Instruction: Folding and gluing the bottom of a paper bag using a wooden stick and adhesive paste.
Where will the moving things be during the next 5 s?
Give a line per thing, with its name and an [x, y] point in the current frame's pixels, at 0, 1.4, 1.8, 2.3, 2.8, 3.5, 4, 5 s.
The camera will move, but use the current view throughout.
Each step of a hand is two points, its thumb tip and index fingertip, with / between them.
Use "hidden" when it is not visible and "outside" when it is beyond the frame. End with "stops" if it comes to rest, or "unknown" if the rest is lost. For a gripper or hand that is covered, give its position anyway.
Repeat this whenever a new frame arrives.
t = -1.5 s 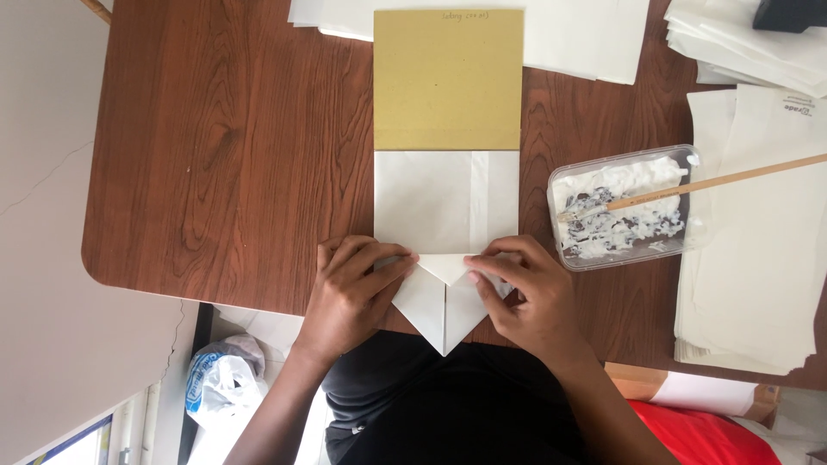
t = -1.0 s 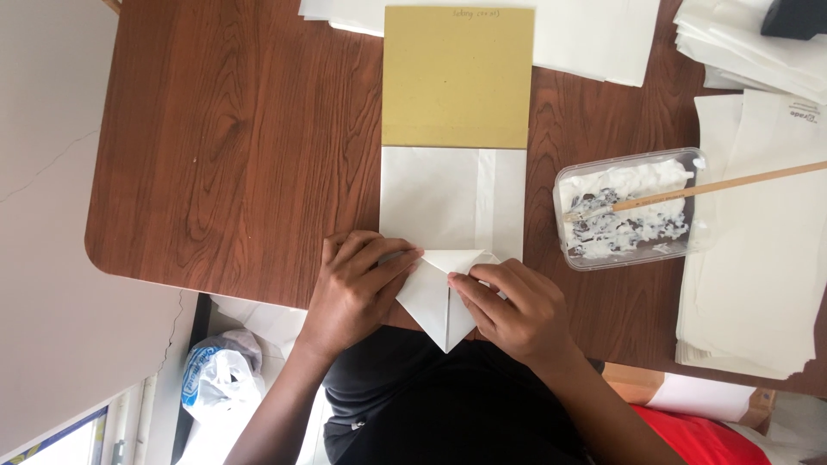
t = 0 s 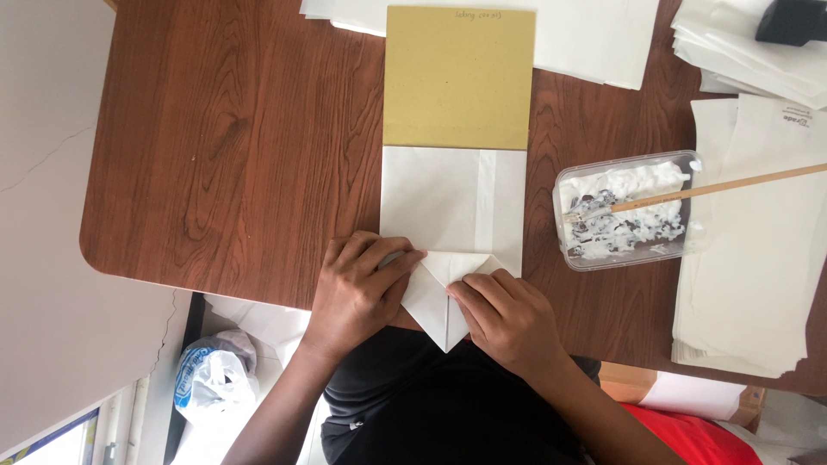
long wooden glue brush: [700, 190] [700, 190] [700, 190] [700, 190] [713, 187] outside outside [826, 204]
left hand: [408, 263]/[418, 260] [432, 325]/[455, 281] [421, 328]/[456, 286] [426, 327]/[442, 295] [480, 279]/[456, 287] [590, 282]/[614, 148] [589, 278]/[604, 152] [596, 235]/[598, 129]
right hand: [457, 288]/[453, 289] [448, 323]/[453, 274] [452, 332]/[452, 282] [570, 300]/[581, 285] [808, 173]/[758, 193] outside outside outside

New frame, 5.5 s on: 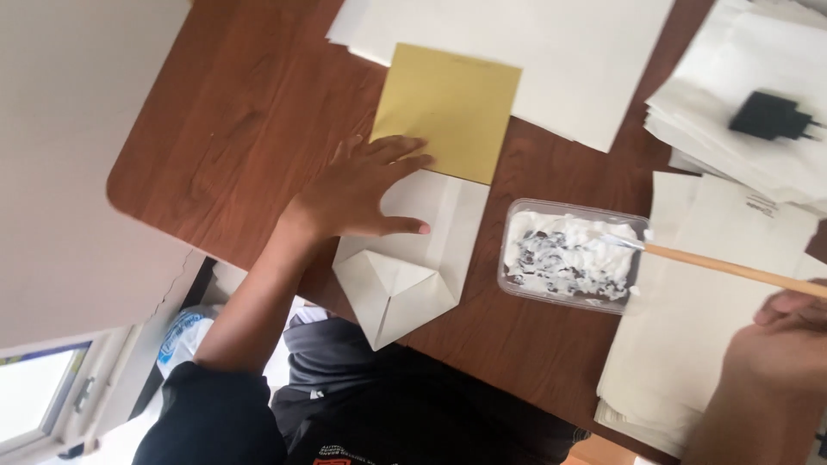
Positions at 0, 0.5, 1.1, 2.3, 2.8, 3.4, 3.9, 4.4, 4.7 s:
white paper bag with yellow cardboard insert: [424, 194] [406, 179] [395, 166] stops
long wooden glue brush: [730, 269] [798, 291] [538, 400] [494, 401] [496, 404] [495, 406] [485, 399] stops
left hand: [427, 230]/[434, 163] [432, 199]/[414, 134] [389, 285]/[399, 260] [379, 270]/[393, 261] stops
right hand: outside/[793, 309] outside [574, 403]/[591, 401] [546, 415]/[534, 431] [546, 420]/[535, 435] [542, 418]/[526, 440] [526, 422]/[514, 428] [523, 421]/[503, 430] [523, 416]/[506, 424]

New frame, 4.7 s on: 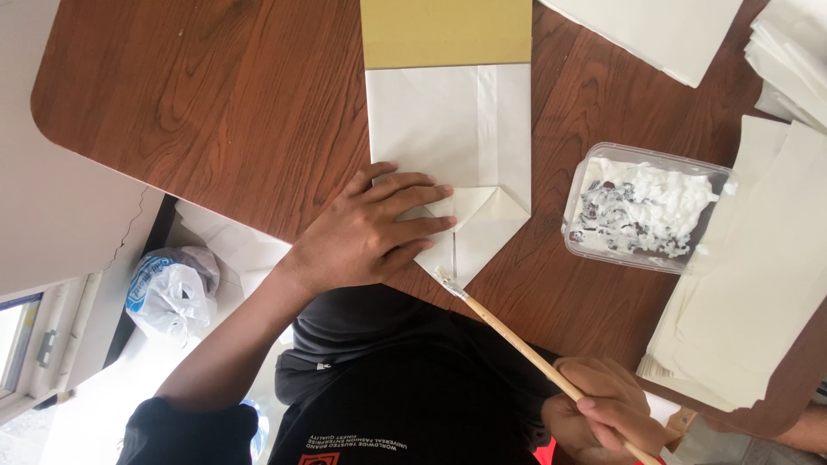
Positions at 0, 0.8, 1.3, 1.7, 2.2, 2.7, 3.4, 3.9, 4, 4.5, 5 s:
long wooden glue brush: [558, 378] [579, 385] [592, 389] [640, 384] [619, 377] [630, 373] [627, 373] [594, 363] [600, 372] [598, 369] [575, 370]
left hand: [434, 237]/[453, 223] [427, 244]/[464, 226] [427, 244]/[465, 228] [428, 245]/[465, 228] [428, 246]/[465, 229] [428, 245]/[464, 228] [425, 250]/[463, 233] [421, 248]/[462, 234] [420, 247]/[462, 234] [412, 245]/[459, 234] [411, 245]/[460, 233]
right hand: [608, 398]/[574, 399] [616, 403]/[615, 414] [652, 426]/[612, 426] [696, 411]/[669, 382] [688, 432]/[667, 397] [668, 395]/[639, 364] [668, 393]/[640, 369] [642, 389]/[614, 364] [654, 390]/[620, 368] [638, 380]/[616, 377] [619, 408]/[596, 375]

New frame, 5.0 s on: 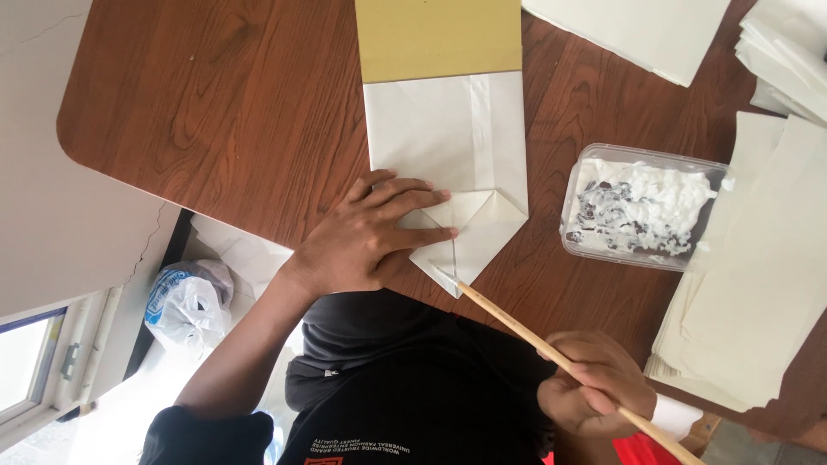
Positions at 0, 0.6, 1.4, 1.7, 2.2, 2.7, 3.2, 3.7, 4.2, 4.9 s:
long wooden glue brush: [569, 367] [579, 376] outside [751, 242] [723, 222] stops
left hand: [408, 249]/[455, 236] [410, 247]/[456, 235] [422, 245]/[460, 223] [421, 247]/[458, 221] [416, 245]/[451, 226] [416, 235]/[446, 223] [417, 237]/[440, 226] [413, 237]/[440, 226] [408, 239]/[440, 231] [427, 252]/[439, 229]
right hand: [613, 404]/[592, 373] [622, 403]/[596, 385] outside [801, 225]/[766, 253] [758, 253]/[757, 290] [474, 311]/[468, 311] [476, 299]/[457, 301] [456, 296]/[469, 299] [457, 269]/[470, 267] [475, 295]/[446, 288]

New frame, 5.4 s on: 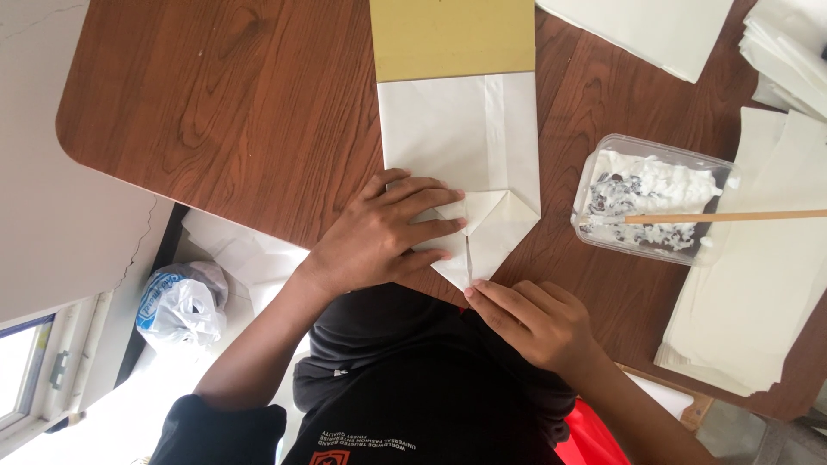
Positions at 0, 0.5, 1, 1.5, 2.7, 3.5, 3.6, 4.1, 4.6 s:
left hand: [448, 255]/[458, 231] [438, 259]/[462, 250] [435, 258]/[461, 248] [438, 257]/[458, 247] [441, 251]/[468, 236] [448, 249]/[458, 224] [448, 250]/[457, 221] [447, 247]/[464, 229] [455, 252]/[465, 224]
right hand: [485, 297]/[466, 291] [486, 286]/[470, 282] [479, 289]/[477, 290] [481, 272]/[477, 272] [480, 254]/[478, 253] [471, 220]/[471, 223] [471, 219]/[471, 223] [470, 217]/[502, 207] [478, 274]/[465, 264]

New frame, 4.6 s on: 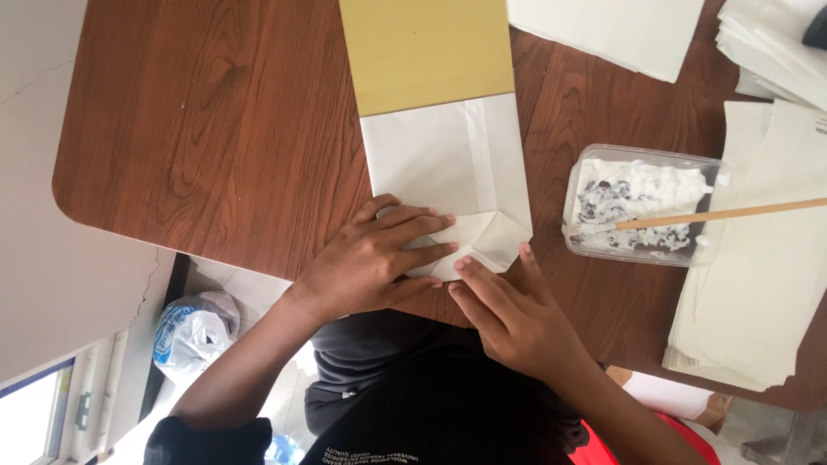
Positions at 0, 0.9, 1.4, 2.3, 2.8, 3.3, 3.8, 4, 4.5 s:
white paper bag with yellow cardboard insert: [441, 129] [443, 132] [443, 134] [450, 138] [451, 137] [450, 136] [454, 141] [445, 148] [428, 175]
left hand: [445, 276]/[453, 247] [445, 280]/[455, 249] [437, 294]/[453, 251] [457, 254]/[465, 221] [456, 284]/[462, 272] [457, 298]/[454, 287] [453, 310]/[459, 289] [448, 312]/[457, 293] [427, 331]/[454, 315]
right hand: [471, 295]/[456, 286] [482, 304]/[476, 282] [462, 315]/[474, 265] [477, 252]/[469, 222] [484, 272]/[482, 278] [480, 289]/[482, 286] [506, 283]/[543, 254] [497, 286]/[530, 257] [490, 260]/[522, 250]

